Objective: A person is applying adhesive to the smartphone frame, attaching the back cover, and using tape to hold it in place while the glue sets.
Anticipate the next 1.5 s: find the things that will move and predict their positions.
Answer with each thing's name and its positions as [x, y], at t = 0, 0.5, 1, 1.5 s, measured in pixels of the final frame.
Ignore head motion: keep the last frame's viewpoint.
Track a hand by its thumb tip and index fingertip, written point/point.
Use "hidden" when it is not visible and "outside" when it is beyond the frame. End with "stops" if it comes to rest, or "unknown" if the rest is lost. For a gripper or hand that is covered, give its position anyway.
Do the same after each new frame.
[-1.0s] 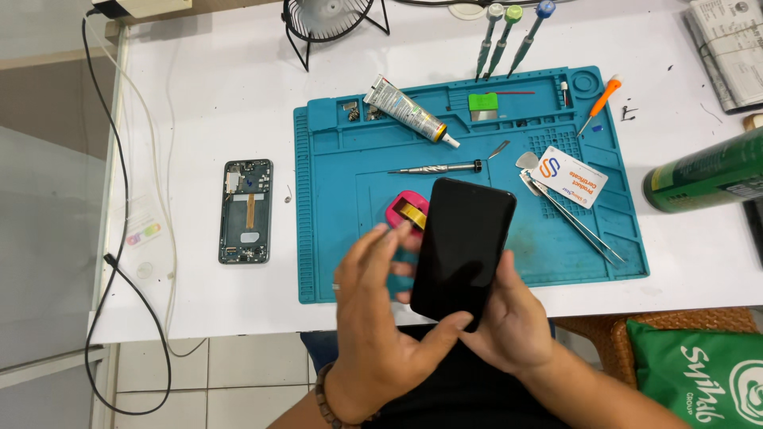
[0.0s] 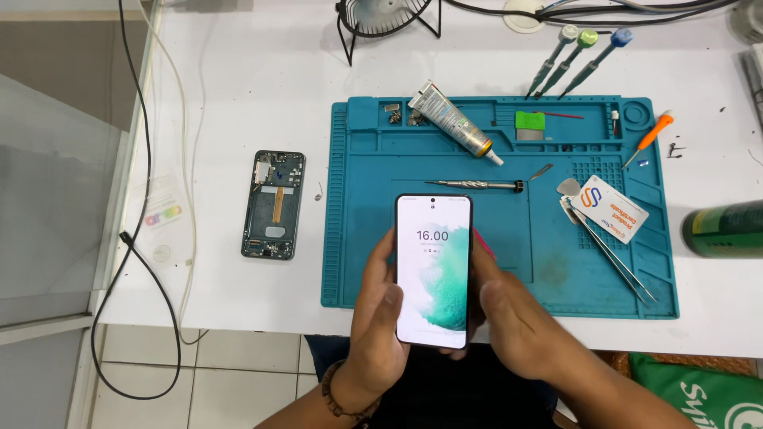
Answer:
assembled black smartphone: [433, 271] [380, 241] [429, 239] [430, 244]
pink tape dispenser: [484, 248] [459, 232] [490, 90] [502, 100]
left hand: [396, 290]/[400, 227] [344, 256]/[344, 213] [418, 238]/[408, 208] [412, 237]/[410, 209]
right hand: [491, 284]/[454, 220] [462, 267]/[478, 211] [482, 128]/[513, 72] [502, 187]/[503, 161]

